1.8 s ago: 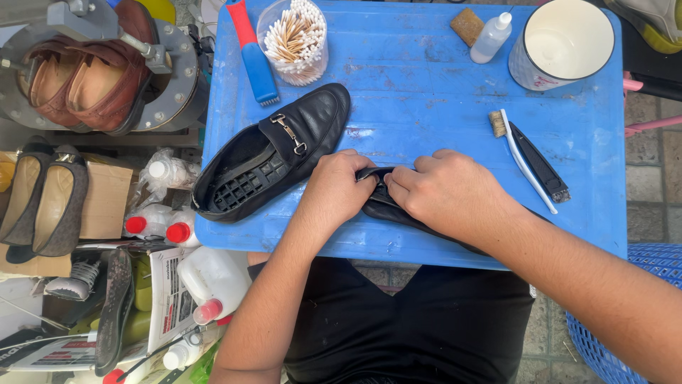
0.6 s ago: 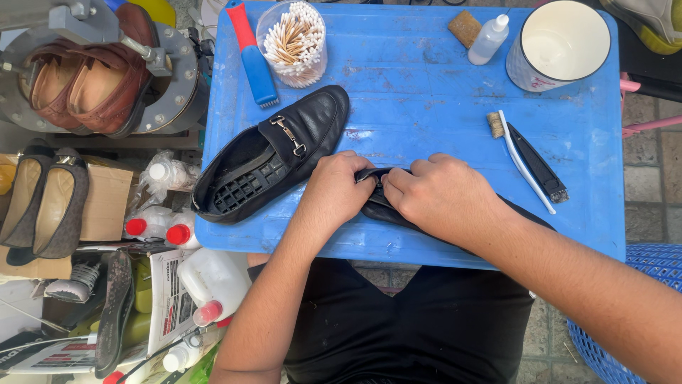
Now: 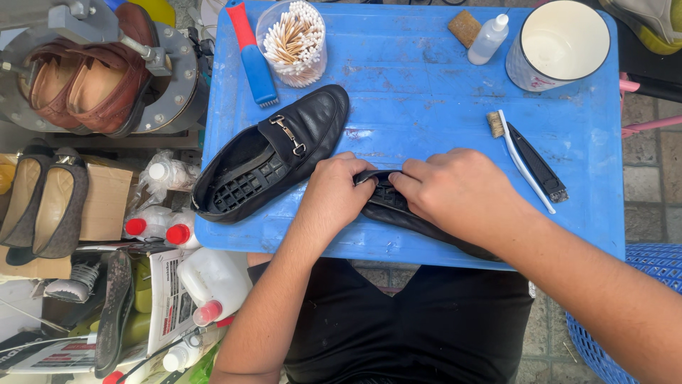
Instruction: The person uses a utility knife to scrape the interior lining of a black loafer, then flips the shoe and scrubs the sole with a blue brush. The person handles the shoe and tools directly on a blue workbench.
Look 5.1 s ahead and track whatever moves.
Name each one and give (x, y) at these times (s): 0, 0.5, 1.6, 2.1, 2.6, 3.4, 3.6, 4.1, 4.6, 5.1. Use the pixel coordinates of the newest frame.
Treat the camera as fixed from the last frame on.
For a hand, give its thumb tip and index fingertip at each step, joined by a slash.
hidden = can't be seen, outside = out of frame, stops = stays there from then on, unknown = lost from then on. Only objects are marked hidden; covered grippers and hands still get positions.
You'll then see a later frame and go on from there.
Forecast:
black loafer with metal buckle: (424, 222) (435, 232) (393, 224) (395, 229) (392, 229) (392, 204) (398, 180) (396, 187) (407, 198) (363, 217)
black thread snips: hidden (428, 170) (443, 145) (433, 148) (440, 158) (435, 201) (436, 197) (449, 208) (455, 184) (461, 184)
left hand: (374, 182)/(375, 170) (375, 190)/(376, 172) (391, 177)/(389, 153) (400, 158)/(400, 154) (405, 161)/(398, 155) (341, 149)/(363, 128) (314, 160)/(350, 126) (324, 151)/(356, 129) (378, 194)/(355, 136) (384, 184)/(404, 167)
right hand: (409, 201)/(402, 186) (412, 215)/(426, 184) (422, 155)/(431, 161) (424, 155)/(420, 166) (411, 177)/(429, 167) (401, 257)/(419, 183) (396, 245)/(433, 191) (412, 256)/(445, 209) (442, 212)/(428, 177) (423, 206)/(453, 178)

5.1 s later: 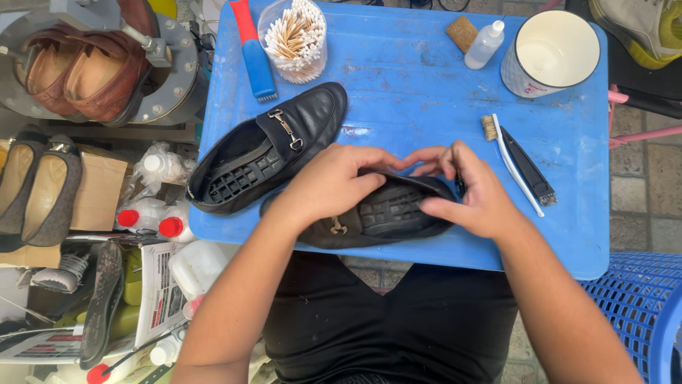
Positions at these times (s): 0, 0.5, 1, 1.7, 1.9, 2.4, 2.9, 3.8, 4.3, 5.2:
black loafer with metal buckle: (362, 213) (363, 218) (391, 224) (385, 195) (381, 191) (382, 200) (414, 223) (445, 234) stops
black thread snips: (460, 183) (463, 171) (493, 153) (489, 140) (492, 143) (484, 152) (490, 149) (502, 130) (509, 157) (492, 154)
left hand: (384, 181)/(404, 164) (346, 259)/(332, 176) (355, 257)/(329, 180) (364, 238)/(344, 170) (366, 235)/(339, 165) (372, 242)/(343, 175) (439, 263)/(381, 202) (464, 144)/(458, 138) (455, 149)/(458, 134) (467, 148)/(467, 137)
right hand: (421, 204)/(452, 177) (434, 180)/(458, 178) (494, 159)/(485, 158) (473, 142)/(471, 147) (484, 133)/(476, 144) (458, 159)/(461, 159) (457, 146)/(458, 142) (510, 130)/(495, 106) (492, 162)/(492, 134) (478, 157)/(485, 141)

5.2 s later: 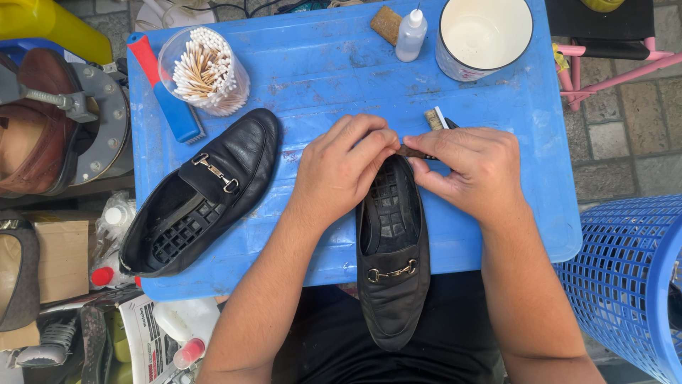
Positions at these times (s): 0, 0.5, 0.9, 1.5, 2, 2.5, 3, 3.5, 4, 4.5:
black loafer with metal buckle: (392, 247) (391, 248) (392, 245) (389, 244) (381, 249) (379, 247) (378, 247) (380, 249) (388, 246) (379, 242)
black thread snips: (423, 153) (421, 152) (448, 143) (412, 147) (409, 139) (418, 146) (445, 125) (436, 131) (410, 157) (415, 156)
left hand: (394, 153)/(391, 142) (389, 147)/(390, 138) (347, 119)/(350, 125) (370, 165)/(368, 141) (370, 161)/(373, 152) (352, 136)/(358, 140) (349, 131)/(352, 131) (364, 148)/(366, 146) (349, 147)/(348, 150) (342, 145)/(343, 148)
right hand: (411, 157)/(412, 141) (411, 158)/(410, 141) (426, 147)/(430, 120) (391, 146)/(391, 138) (392, 153)/(387, 142) (396, 157)/(398, 142) (424, 131)/(418, 127) (413, 143)/(409, 140) (386, 175)/(383, 171) (391, 174)/(386, 172)

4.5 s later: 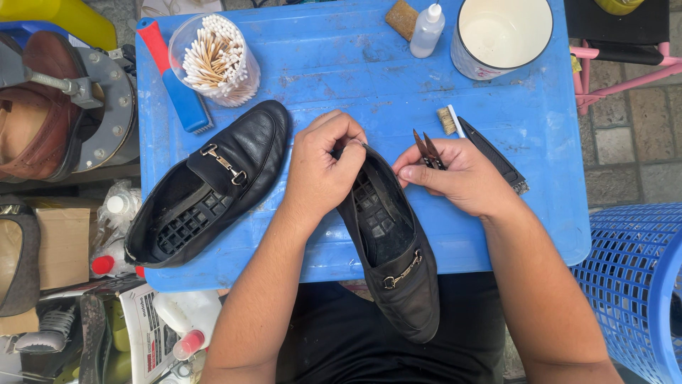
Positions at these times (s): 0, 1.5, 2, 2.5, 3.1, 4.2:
black loafer with metal buckle: (390, 243) (392, 224) (395, 229) (393, 229) (400, 230) (413, 233)
black thread snips: (430, 156) (444, 148) (446, 148) (443, 148) (460, 149) (459, 168)
left hand: (356, 142)/(357, 145) (387, 182)/(361, 165) (399, 169)/(390, 140) (373, 152)/(381, 122) (379, 150)/(404, 120) (412, 194)/(406, 134)
right hand: (404, 173)/(399, 171) (433, 162)/(409, 115) (435, 160)/(409, 130) (413, 143)/(406, 132) (426, 146)/(432, 135) (418, 155)/(434, 140)

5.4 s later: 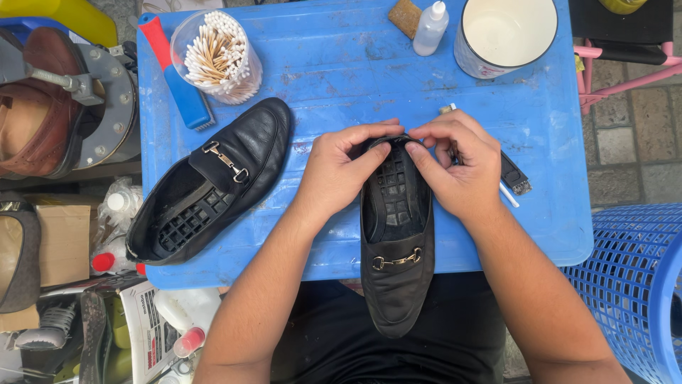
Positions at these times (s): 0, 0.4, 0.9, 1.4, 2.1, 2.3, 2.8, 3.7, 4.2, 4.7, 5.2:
black loafer with metal buckle: (397, 235) (399, 246) (399, 248) (395, 243) (390, 230) (379, 220) (375, 214) (413, 153) (373, 165) (353, 178) (333, 183)
black thread snips: (452, 154) (454, 147) (452, 150) (452, 149) (464, 145) (464, 144) (455, 146) (442, 198) (439, 197) (445, 191) (447, 185)
left hand: (387, 147)/(399, 128) (395, 157)/(399, 143) (384, 166)/(386, 154) (381, 161)/(385, 150) (372, 136)/(367, 131) (352, 123)/(345, 116) (388, 234)/(379, 217) (403, 271)/(315, 172) (337, 252)/(295, 178) (273, 207)/(307, 227) (306, 228)/(298, 202)
right hand: (412, 147)/(417, 133) (411, 147)/(414, 136) (412, 149)/(414, 140) (412, 147)/(416, 139) (429, 138)/(435, 130) (429, 138)/(435, 130) (433, 125)/(424, 118) (487, 116)/(447, 120) (488, 124)/(453, 95) (448, 119)/(448, 130) (425, 135)/(431, 110)

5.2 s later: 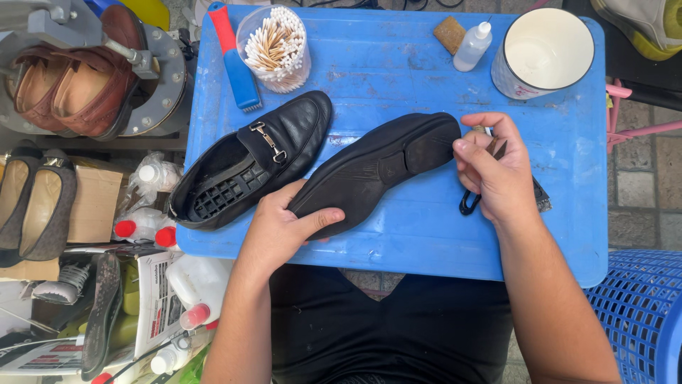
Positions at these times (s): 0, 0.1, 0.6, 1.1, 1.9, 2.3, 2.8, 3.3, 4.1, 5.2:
black loafer with metal buckle: (373, 173) (373, 173) (376, 201) (370, 217) (358, 226) (316, 233) (215, 191) (296, 202) (262, 182) (262, 182)
black loafer with metal buckle: (252, 161) (252, 161) (252, 161) (252, 161) (261, 162) (234, 145) (402, 202) (450, 218) (395, 238) (404, 226)
black thread snips: (476, 190) (479, 188) (563, 156) (558, 160) (551, 167) stops
left hand: (340, 213)/(332, 191) (339, 217)/(322, 175) (336, 256)/(348, 231) (243, 225)/(168, 216) (250, 216)/(186, 174) (228, 213)/(162, 178) (312, 236)/(306, 153) (328, 196)/(324, 169) (392, 153)/(394, 117) (418, 136)/(416, 126)
right hand: (460, 142)/(467, 121) (464, 141)/(474, 118) (562, 152)/(591, 126) (522, 146)/(540, 127) (422, 222)/(431, 145) (384, 243)/(394, 185) (496, 190)/(452, 159) (489, 221)/(468, 166) (420, 187)/(440, 154) (422, 154)/(422, 136)

